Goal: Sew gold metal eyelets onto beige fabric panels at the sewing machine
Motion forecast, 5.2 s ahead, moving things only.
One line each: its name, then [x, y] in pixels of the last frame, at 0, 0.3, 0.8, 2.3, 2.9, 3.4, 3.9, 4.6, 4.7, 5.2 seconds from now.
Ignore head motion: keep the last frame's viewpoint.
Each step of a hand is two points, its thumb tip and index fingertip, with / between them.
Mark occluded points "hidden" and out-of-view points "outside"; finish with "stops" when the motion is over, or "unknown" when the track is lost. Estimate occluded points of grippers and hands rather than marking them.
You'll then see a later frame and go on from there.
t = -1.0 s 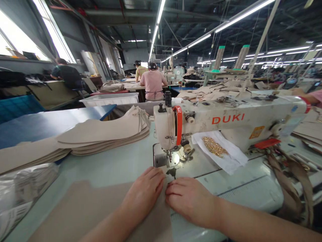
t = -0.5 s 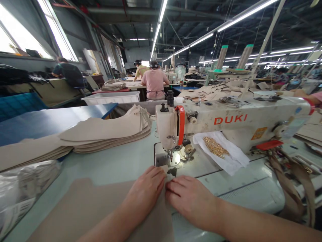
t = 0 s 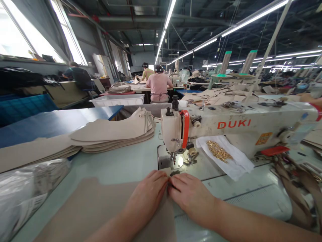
beige fabric panel: [108, 210] [109, 210] [128, 182] [127, 187] [128, 185] [128, 184] [126, 187] stops
left hand: [167, 183]/[172, 185] [166, 183]/[172, 185] [174, 163]/[176, 167] [171, 172]/[176, 163] stops
right hand: [171, 197]/[170, 193] [171, 196]/[171, 194] [177, 176]/[177, 175] [177, 180]/[176, 178] [176, 178]/[175, 177] [177, 175]/[174, 177] [189, 148]/[190, 155] [190, 147]/[192, 155] [190, 147]/[192, 155] [182, 164]/[181, 168]

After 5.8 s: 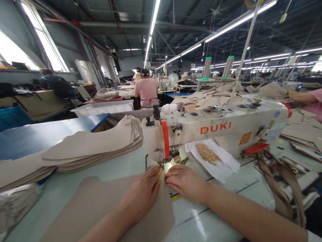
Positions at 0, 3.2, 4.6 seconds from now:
beige fabric panel: [111, 207] outside outside
metal scissors: hidden [302, 177] [162, 212]
brown fabric strap: [281, 187] [283, 208] outside
left hand: [160, 181]/[164, 171] [150, 194]/[149, 203] [147, 199]/[147, 204]
right hand: [166, 185]/[166, 187] [293, 162]/[293, 180] [165, 202]/[164, 227]

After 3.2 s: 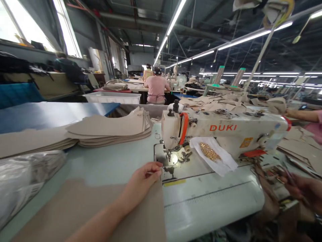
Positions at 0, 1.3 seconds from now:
beige fabric panel: [98, 212] [93, 216]
metal scissors: [289, 176] [168, 188]
brown fabric strap: [269, 198] outside
right hand: [283, 164]/[281, 178] [170, 182]/[170, 198]

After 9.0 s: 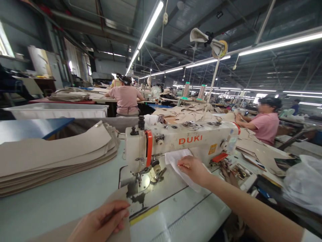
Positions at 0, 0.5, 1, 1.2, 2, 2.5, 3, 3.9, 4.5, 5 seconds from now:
beige fabric panel: [86, 227] outside outside outside outside outside outside outside outside outside
small gold metal eyelet: hidden [128, 210] [128, 209] [131, 211] [131, 214] [131, 212] [125, 224] [129, 214] stops
left hand: [127, 212]/[129, 213] [118, 219]/[124, 224] [120, 217]/[124, 224] [125, 221]/[131, 225] [132, 216]/[125, 214] [131, 213]/[131, 207] [127, 227]/[125, 228] [129, 222]/[123, 217] [124, 220]/[126, 216] [122, 219]/[126, 223]
right hand: [181, 167]/[177, 169] [129, 210]/[129, 209] [131, 211]/[128, 212] [135, 213]/[132, 215] [131, 215]/[134, 210] [131, 212]/[136, 208] [122, 234]/[130, 220] [135, 216]/[134, 222] [132, 217]/[132, 222] [135, 215]/[131, 222]

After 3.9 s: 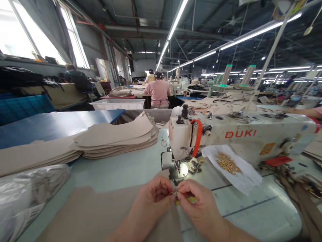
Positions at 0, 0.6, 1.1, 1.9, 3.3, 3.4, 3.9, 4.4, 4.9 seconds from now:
beige fabric panel: [111, 215] [109, 217] [112, 218] [122, 218] [123, 214] [123, 213] [125, 208] [126, 206] [127, 207]
small gold metal eyelet: [176, 192] [175, 194] [175, 193] [172, 184] hidden hidden hidden hidden hidden
left hand: [177, 199]/[171, 193] [172, 196]/[173, 193] [170, 194]/[173, 198] [171, 192]/[174, 186] [175, 184]/[178, 191] [175, 184]/[178, 191] [177, 183]/[178, 191] [179, 183]/[180, 188] [179, 183]/[180, 189]
right hand: [181, 195]/[180, 200] [178, 195]/[179, 200] [180, 195]/[177, 199] [180, 186]/[180, 188] [187, 212]/[187, 208] [187, 211]/[186, 210] [185, 214]/[186, 215] stops

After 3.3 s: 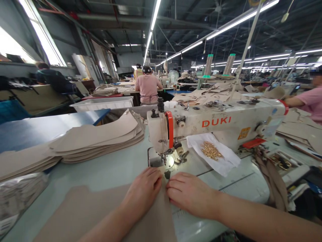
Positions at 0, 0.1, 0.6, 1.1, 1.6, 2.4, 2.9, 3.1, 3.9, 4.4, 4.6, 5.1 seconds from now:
beige fabric panel: [103, 214] [104, 213] [105, 207] [106, 205] [107, 206] [105, 212] [101, 215] [107, 210] [118, 191] [115, 189] [114, 193] [113, 199]
left hand: [159, 178]/[162, 184] [159, 177]/[162, 183] [160, 177]/[162, 183] [162, 176]/[164, 180] [163, 176]/[164, 181] [161, 180]/[164, 184] [161, 181]/[166, 182] [162, 178]/[166, 179] [162, 164]/[166, 165] [162, 163]/[167, 165] [162, 163]/[166, 165] [162, 171]/[167, 164]
right hand: [169, 201]/[170, 198] [169, 200]/[169, 199] [168, 203]/[169, 204] [167, 203]/[169, 205] [167, 203]/[169, 204] [166, 193]/[166, 190] [166, 192]/[166, 190] [167, 188]/[167, 187] [169, 175]/[168, 174] [169, 174]/[167, 175] [169, 174]/[167, 175] [168, 178]/[168, 178]

